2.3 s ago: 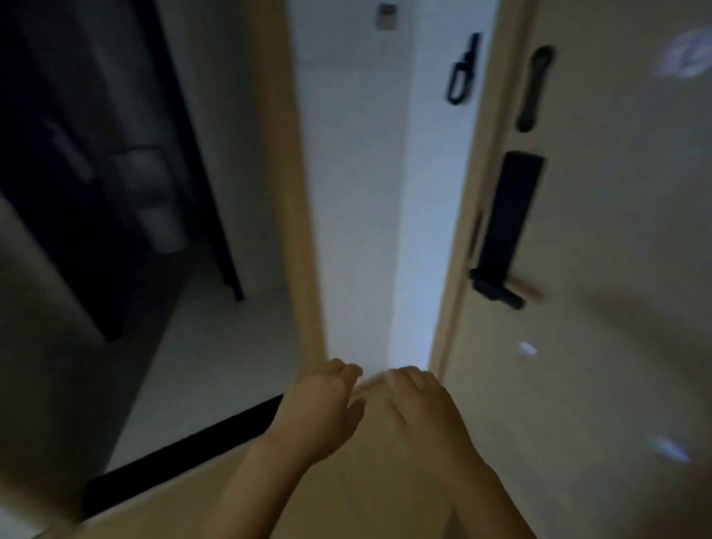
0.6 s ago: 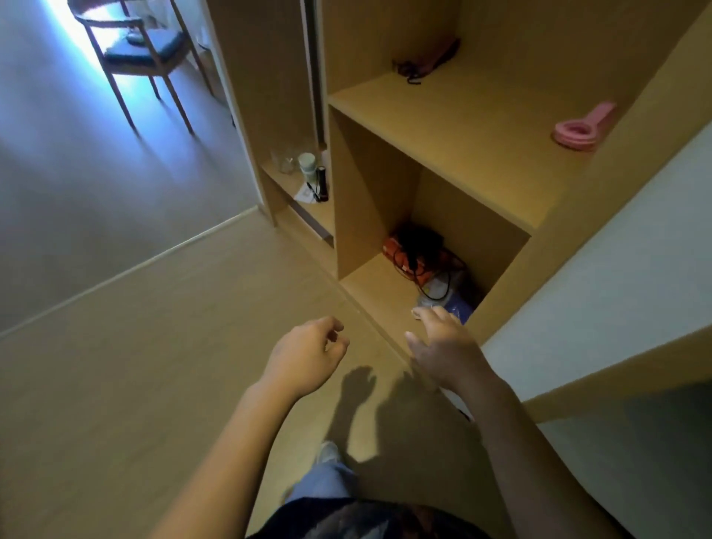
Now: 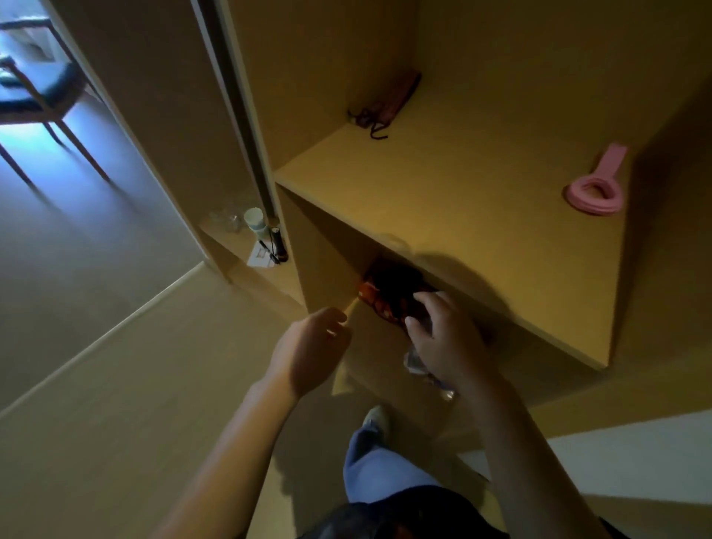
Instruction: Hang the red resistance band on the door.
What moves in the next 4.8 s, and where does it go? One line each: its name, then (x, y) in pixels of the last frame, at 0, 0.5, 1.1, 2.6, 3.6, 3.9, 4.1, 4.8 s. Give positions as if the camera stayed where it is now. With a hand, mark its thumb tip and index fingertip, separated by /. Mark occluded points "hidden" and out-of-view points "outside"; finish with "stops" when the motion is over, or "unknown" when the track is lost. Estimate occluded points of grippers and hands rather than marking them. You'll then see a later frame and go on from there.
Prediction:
red and black striped band with hooks: (389, 103) (389, 103) (397, 86) (535, 160) (515, 166) (515, 159) (514, 161) (532, 157)
pink resistance band: (599, 184) (599, 184) (599, 184) (599, 184) (600, 184) (597, 185) (599, 166) (551, 216)
pink resistance band: (599, 184) (599, 184) (599, 184) (599, 184) (600, 184) (597, 185) (599, 166) (551, 216)
left hand: (350, 326)/(348, 315) (382, 146)/(380, 137) (407, 102)/(392, 85) (549, 164)/(560, 157) (532, 173)/(528, 165) (537, 162)/(531, 154) (535, 167)/(530, 159) (556, 171)/(545, 153)
right hand: (406, 311)/(410, 285) (397, 158)/(403, 142) (412, 126)/(419, 121) (548, 129)/(538, 145) (593, 178)/(618, 184) (587, 174)/(626, 180) (580, 169)/(608, 168) (600, 186)/(557, 206)

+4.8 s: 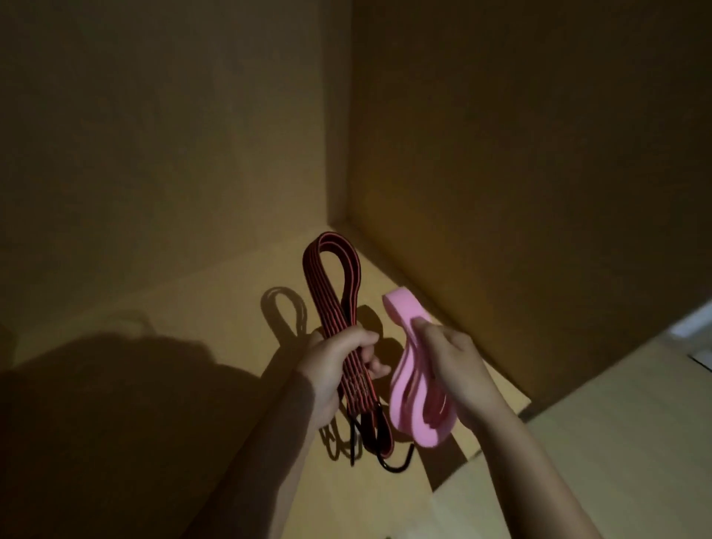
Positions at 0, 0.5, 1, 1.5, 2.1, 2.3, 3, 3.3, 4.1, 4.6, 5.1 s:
red and black striped band with hooks: (348, 347) (552, 465) outside outside outside outside outside outside outside outside outside
pink resistance band: (418, 372) (631, 527) outside outside outside outside outside outside outside outside outside
pink resistance band: (418, 372) (631, 527) outside outside outside outside outside outside outside outside outside
left hand: (378, 337)/(369, 344) (628, 498)/(597, 482) outside outside outside outside outside outside outside outside outside
right hand: (416, 317)/(404, 355) (621, 475)/(607, 501) outside outside outside outside outside outside outside outside outside

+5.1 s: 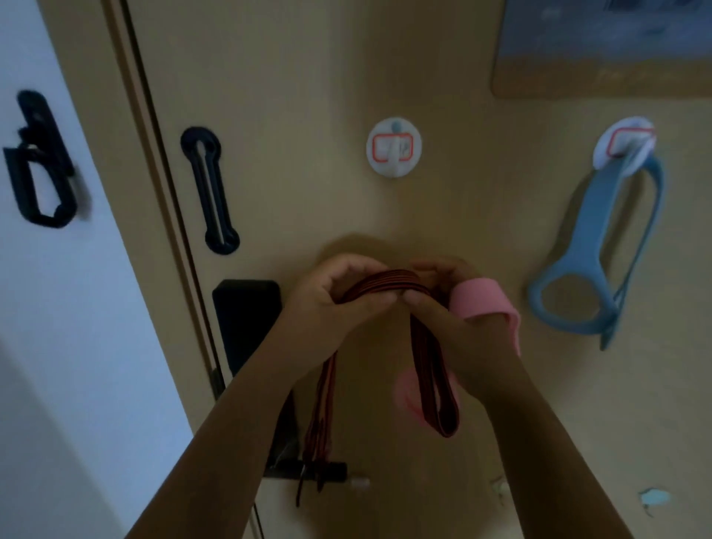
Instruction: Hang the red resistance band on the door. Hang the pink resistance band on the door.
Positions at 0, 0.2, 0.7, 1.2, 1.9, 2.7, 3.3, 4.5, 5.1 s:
red and black striped band with hooks: (387, 311) (392, 247) (395, 200) (405, 225) (395, 239) (376, 289) stops
pink resistance band: (473, 328) (478, 263) (485, 197) (490, 217) (453, 315) outside outside outside outside
pink resistance band: (473, 328) (477, 262) (484, 197) (490, 216) (453, 315) outside outside outside outside
left hand: (396, 293)/(397, 271) (382, 218)/(387, 181) (372, 111)/(383, 120) (371, 137)/(381, 147) (386, 244)/(364, 203) (424, 496)/(409, 513) outside outside/(390, 526) outside
right hand: (399, 290)/(408, 266) (412, 209)/(413, 202) (423, 124)/(414, 126) (425, 161)/(408, 171) (401, 251)/(392, 245) outside outside outside (417, 526)/(417, 535)

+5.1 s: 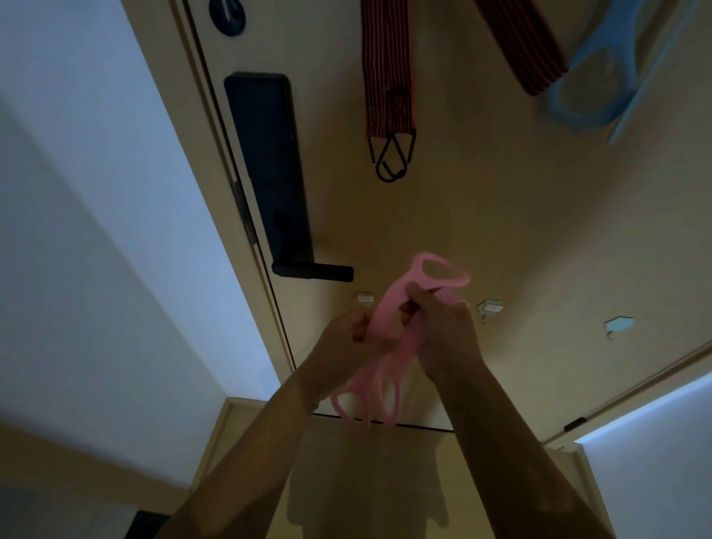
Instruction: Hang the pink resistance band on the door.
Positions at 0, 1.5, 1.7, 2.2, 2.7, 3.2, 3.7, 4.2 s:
pink resistance band: (392, 317) (365, 327) (362, 337) stops
pink resistance band: (414, 339) (402, 329) (396, 333) (386, 337) (401, 354) (469, 361) (500, 335) (487, 334)
left hand: (398, 338)/(395, 320) (357, 312)/(357, 313) (357, 317)/(356, 324) (363, 325)/(354, 321) (412, 352)/(410, 337) (469, 336)/(468, 333) (494, 324)/(490, 315) (475, 318)/(471, 317)
right hand: (407, 290)/(406, 293) (379, 316)/(379, 321) (374, 326)/(372, 332) (365, 326)/(371, 339) (412, 323)/(397, 328) (474, 349)/(473, 367) (516, 330)/(511, 335) (500, 328)/(496, 331)

